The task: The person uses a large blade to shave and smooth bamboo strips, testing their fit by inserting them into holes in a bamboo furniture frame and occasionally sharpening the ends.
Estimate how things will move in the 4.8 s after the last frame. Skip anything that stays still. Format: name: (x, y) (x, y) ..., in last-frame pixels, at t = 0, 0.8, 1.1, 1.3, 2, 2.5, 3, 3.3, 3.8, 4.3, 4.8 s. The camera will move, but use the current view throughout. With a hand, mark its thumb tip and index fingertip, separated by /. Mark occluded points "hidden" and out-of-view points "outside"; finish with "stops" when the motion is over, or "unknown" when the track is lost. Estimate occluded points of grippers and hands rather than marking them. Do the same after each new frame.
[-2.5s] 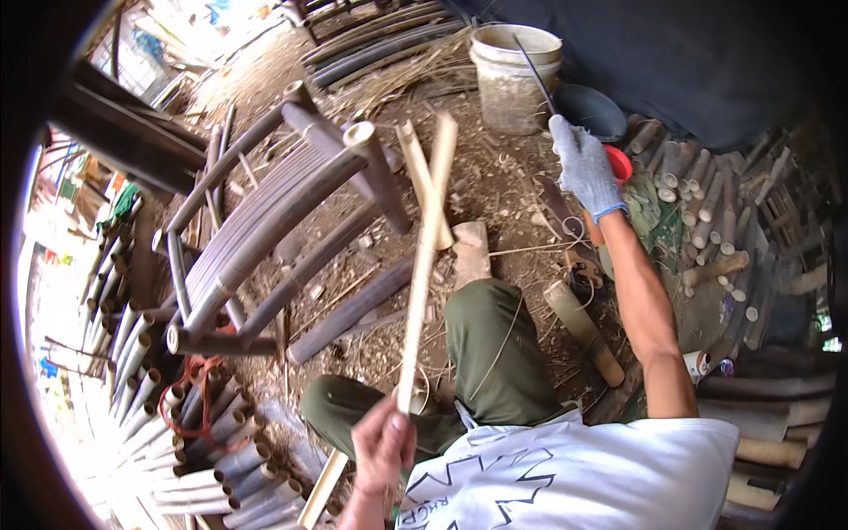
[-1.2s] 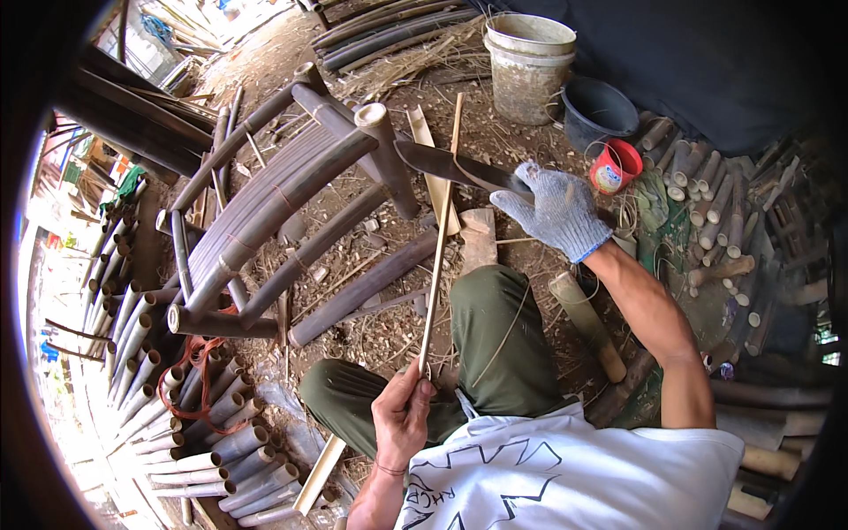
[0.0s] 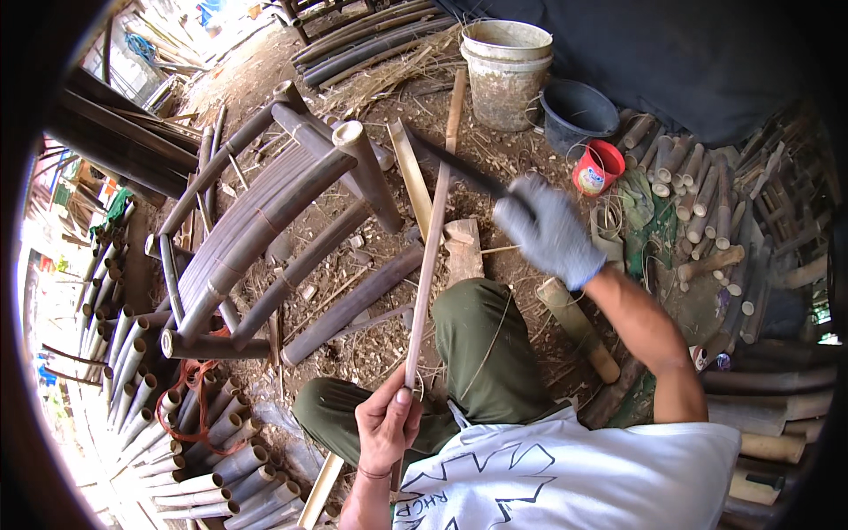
machete with wooden handle: (466, 172) (559, 146) (429, 230) (399, 306) (576, 89) (416, 262) (503, 161) (594, 111) hidden hidden hidden
thin bamboo slat: (435, 232) (469, 264) (411, 259) (425, 252) (459, 279) (445, 255) (478, 282) (438, 293) (259, 237) (274, 216) (261, 222)
left hand: (405, 389)/(408, 362) (425, 421)/(429, 392) (401, 349)/(418, 318) (405, 322)/(423, 289) (410, 411)/(430, 383) (432, 330)/(446, 305) (443, 416)/(457, 390) (397, 445)/(415, 423) (231, 230)/(231, 236) (240, 204)/(245, 212) (227, 213)/(239, 215)
right hand: (497, 204)/(515, 209) (537, 147)/(541, 167) (475, 257)/(503, 240) (443, 321)/(471, 278) (545, 139)/(559, 163) (459, 289)/(484, 251) (532, 203)/(542, 205) (596, 128)/(585, 160) (507, 249)/(514, 224) (393, 171)/(396, 143) (301, 148)/(290, 124)

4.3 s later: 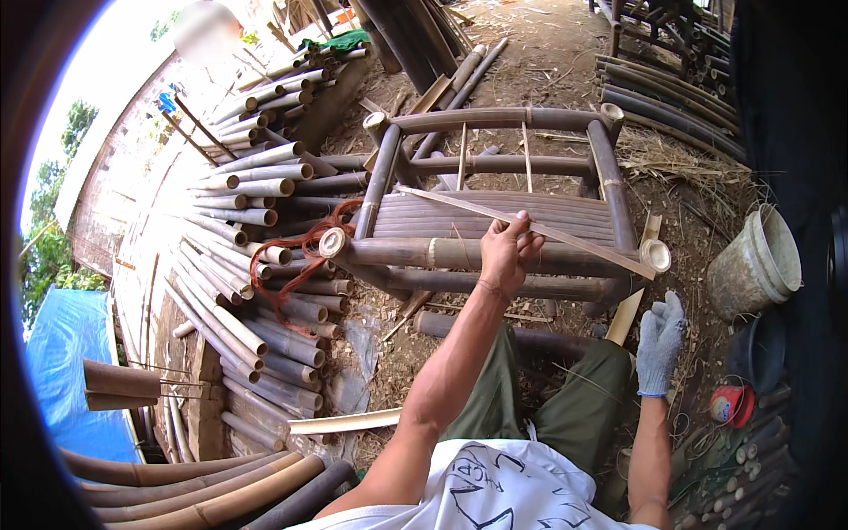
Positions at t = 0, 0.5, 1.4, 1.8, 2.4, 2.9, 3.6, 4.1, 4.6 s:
machete with wooden handle: hidden hidden hidden hidden hidden hidden (618, 408) (640, 426) (673, 437)
thin bamboo slat: (523, 225) (501, 209) (496, 208) (484, 202) (484, 202) (484, 202) hidden hidden hidden
half-round bamboo piece: (632, 297) (632, 297) (632, 297) (632, 297) (632, 297) (632, 297) (637, 288) (634, 308) (625, 320)
left hand: (521, 210)/(518, 218) (491, 190)/(500, 202) (492, 177)/(475, 182) (471, 162)/(463, 142) (395, 187)/(409, 174) (422, 153)/(428, 138) (616, 354)/(604, 342) (598, 346)/(601, 348) (463, 362)/(456, 356)
right hand: (650, 316)/(669, 293) (628, 253)/(639, 221) (537, 189)/(548, 198) (557, 170)/(564, 177) (551, 194)/(571, 208) (548, 195)/(567, 174) (593, 454)/(608, 450) (606, 447)/(608, 450) (638, 482)/(649, 474)

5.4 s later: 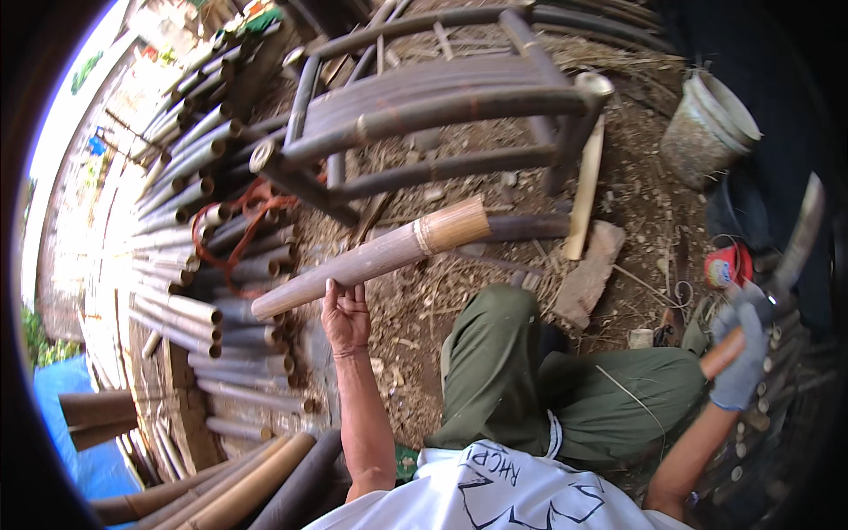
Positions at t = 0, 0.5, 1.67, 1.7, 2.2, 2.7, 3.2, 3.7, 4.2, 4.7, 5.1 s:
machete with wooden handle: (790, 258) (804, 332) (759, 331) (761, 331) (763, 327) (758, 325) (755, 341) (785, 336) (690, 297) (640, 330) (738, 319)
split bamboo length: (375, 257) (706, 286) (742, 318) (742, 321) (737, 347) (742, 357) (753, 334) (758, 346) (734, 298) (727, 288) (744, 303)
left hand: (328, 285)/(331, 274) (660, 318)/(658, 299) (743, 297)/(749, 276) (743, 301)/(750, 280) (731, 334)/(745, 323) (735, 345)/(749, 336) (812, 342)/(802, 302) (830, 259)/(819, 234) (778, 234)/(763, 232) (777, 212)/(762, 184) (754, 253)/(761, 224)
right hand: (749, 307)/(747, 285) (788, 309)/(781, 284) (716, 390)/(717, 378) (717, 392)/(719, 381) (719, 403)/(723, 392) (715, 407)/(724, 388) (733, 372)/(735, 372) (749, 391)/(744, 404) (676, 327)/(673, 336) (620, 355)/(626, 359) (699, 381)/(698, 375)

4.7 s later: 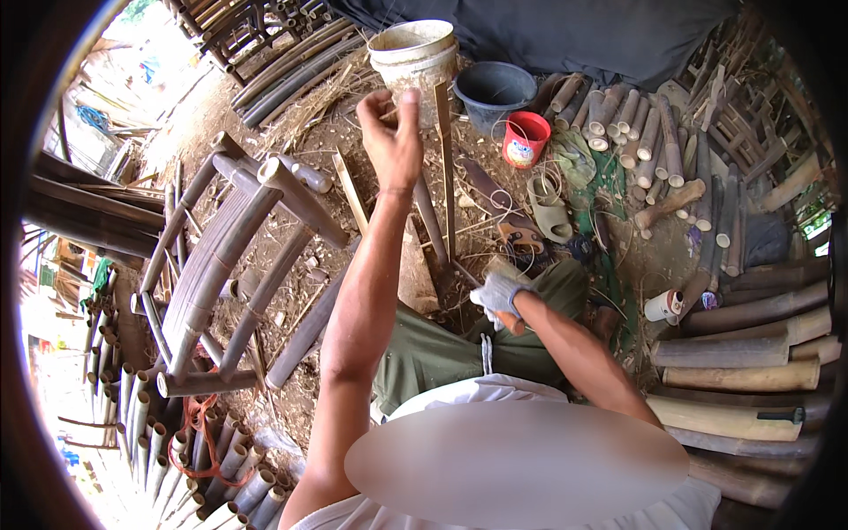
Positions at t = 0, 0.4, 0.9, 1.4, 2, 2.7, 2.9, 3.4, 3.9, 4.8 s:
machete with wooden handle: (466, 273) (476, 198) (429, 190) (480, 172) (455, 200) (439, 220) (431, 252) (449, 273) (476, 245) (554, 126)
split bamboo length: (424, 201) (426, 202) (441, 221) (472, 208) (425, 187) (428, 168) (408, 193) (400, 209) (318, 142) hidden
narrow bamboo strip: hidden hidden hidden hidden hidden hidden hidden (402, 209) (338, 112) hidden
left hand: (405, 101)/(385, 99) (404, 160)/(389, 135) (431, 206)/(417, 182) (439, 93)/(416, 88) (421, 138)/(431, 139) (424, 117)/(414, 127) (382, 137)/(381, 150) (353, 132)/(354, 155) (151, 78)/(157, 78) (512, 174)/(496, 137)
right hand: (469, 304)/(480, 301) (489, 277)/(495, 270) (465, 278)/(475, 258) (497, 262)/(510, 253) (452, 268)/(471, 270) (452, 251)/(472, 257) (446, 288)/(463, 291) (459, 296)/(470, 299) (472, 279)/(478, 288) (500, 172)/(504, 164)

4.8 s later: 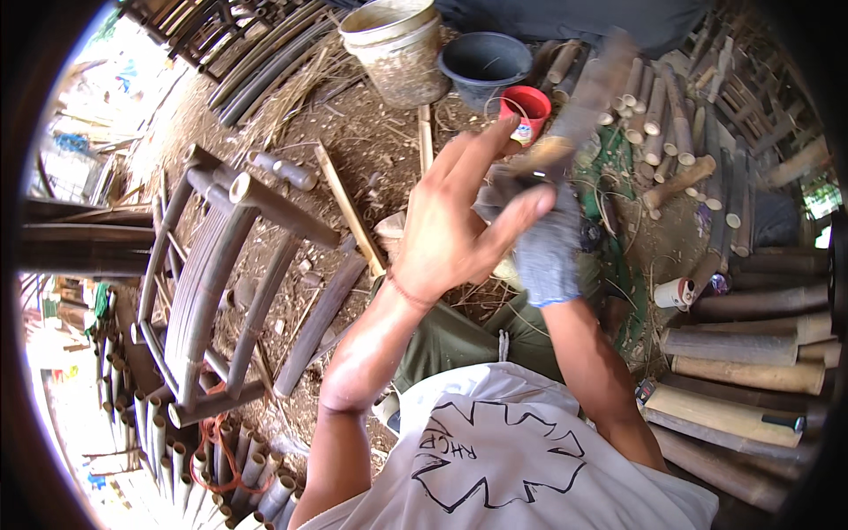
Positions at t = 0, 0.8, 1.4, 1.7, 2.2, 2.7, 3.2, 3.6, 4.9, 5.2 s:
machete with wooden handle: (576, 117) (383, 268) (398, 253) (473, 191) (538, 115) (401, 279) (418, 218) (426, 259) (454, 180) (474, 165)
split bamboo length: hidden (329, 268) (330, 255) (351, 272) (469, 236) (446, 178) (447, 236) (460, 234) (465, 231) (467, 241)
left hand: (528, 189)/(506, 138) (213, 303)/(254, 295) (202, 281)/(247, 277) (186, 328)/(200, 314) (445, 311)/(440, 280) (420, 301)/(419, 278) (412, 348)/(412, 320) (413, 368)/(413, 340) (420, 359)/(421, 340) (416, 372)/(416, 351)
right hand: (511, 174)/(515, 163) (420, 284)/(430, 284) (432, 278)/(436, 279) (447, 213)/(439, 235) (500, 164)/(498, 171) (451, 292)/(472, 260) (467, 242)/(498, 234) (479, 236)/(507, 223) (493, 215)/(524, 216) (504, 204)/(533, 203)

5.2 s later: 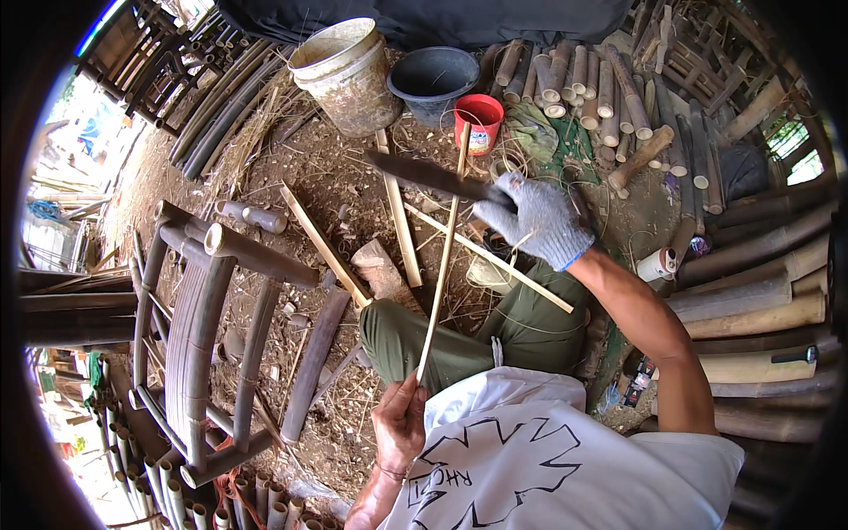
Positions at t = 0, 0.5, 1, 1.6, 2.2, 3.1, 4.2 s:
machete with wooden handle: (440, 179) (463, 104) (377, 285) (411, 203) (378, 237) (464, 96) (396, 301)
split bamboo length: (445, 254) (403, 262) (410, 242) (433, 254) (394, 261) (450, 286) (432, 261)
left hand: (419, 392)/(415, 371) (403, 373)/(404, 350) (410, 322)/(412, 297) (410, 375)/(412, 346) (380, 334)/(402, 309) (399, 411)/(422, 386) (415, 386)/(424, 357)
right hand: (476, 212)/(504, 205) (503, 155)/(516, 165) (436, 283)/(456, 261) (460, 229)/(483, 217) (447, 253)/(470, 238) (499, 141)/(520, 154) (450, 271)/(473, 245)

